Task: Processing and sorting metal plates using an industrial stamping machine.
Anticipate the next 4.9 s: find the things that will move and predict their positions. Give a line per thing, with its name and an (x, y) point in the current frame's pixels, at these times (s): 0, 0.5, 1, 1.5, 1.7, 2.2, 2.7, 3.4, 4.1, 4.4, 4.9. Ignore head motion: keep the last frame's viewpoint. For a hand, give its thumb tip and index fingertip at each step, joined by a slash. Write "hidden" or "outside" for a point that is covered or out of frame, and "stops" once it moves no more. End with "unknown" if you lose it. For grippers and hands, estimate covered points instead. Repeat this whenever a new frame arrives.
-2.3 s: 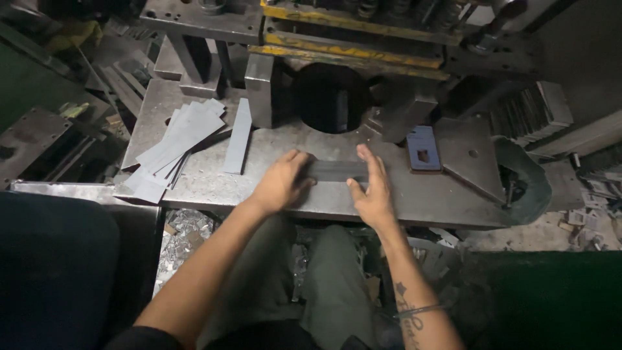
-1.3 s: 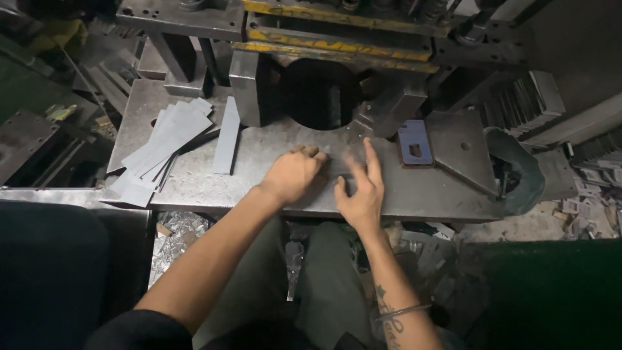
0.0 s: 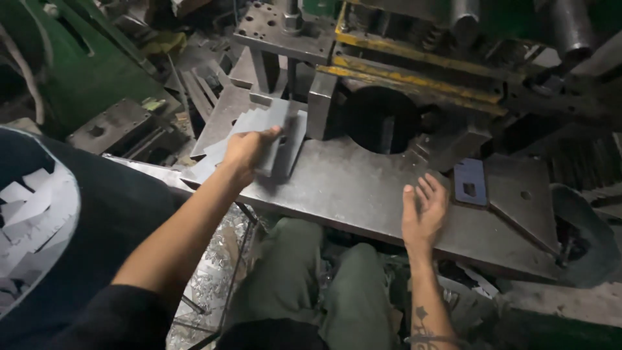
stack of gray rectangular metal plates: (273, 136) (288, 145) (290, 143) (289, 143) (290, 142) (293, 141) (291, 138) (294, 140) (291, 136) (297, 131) (300, 133)
left hand: (280, 129)/(272, 139) (298, 135)/(285, 134) (305, 135)/(289, 134) (293, 144)/(285, 140) (292, 140)/(290, 140) (293, 145)/(288, 146) (290, 160)/(277, 136) (284, 180)/(280, 155) (284, 163)/(278, 131) (295, 109)/(303, 88) (305, 111)/(309, 106)
right hand: (407, 187)/(428, 177) (403, 186)/(421, 178) (403, 187)/(419, 176) (400, 188)/(416, 177) (400, 188)/(415, 177) (399, 187)/(414, 178) (399, 188)/(412, 178) (396, 190)/(410, 179) (386, 191)/(400, 179) (317, 188)/(351, 157) (287, 172)/(317, 133)

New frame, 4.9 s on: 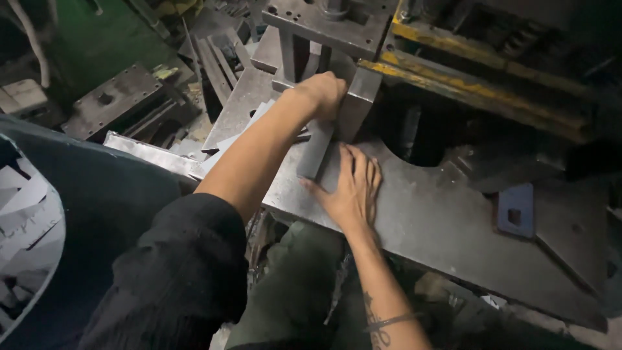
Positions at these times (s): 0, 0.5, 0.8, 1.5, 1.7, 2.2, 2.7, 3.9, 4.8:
left hand: (327, 111)/(331, 104) (330, 104)/(332, 98) (328, 105)/(331, 97) (325, 114)/(327, 105) (325, 114)/(327, 103) (327, 118)/(333, 102) (329, 121)/(329, 112) (316, 126)/(316, 119) (306, 126)/(315, 121)
right hand: (300, 186)/(339, 144) (300, 182)/(340, 147) (302, 182)/(339, 146) (298, 182)/(334, 152) (298, 182)/(335, 154) (300, 188)/(330, 155) (302, 188)/(330, 159) (308, 188)/(324, 158) (302, 190)/(327, 154)

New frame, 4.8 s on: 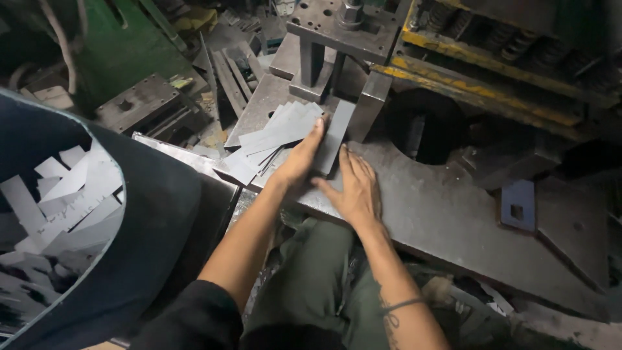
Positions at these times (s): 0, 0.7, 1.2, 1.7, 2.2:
left hand: (323, 118)/(330, 116) (300, 110)/(319, 109) (311, 120)/(322, 117) (321, 101)/(324, 106) (327, 92)/(337, 96)
right hand: (316, 182)/(341, 148) (307, 191)/(342, 152) (311, 194)/(340, 153) (311, 189)/(344, 150) (313, 187)/(345, 148)

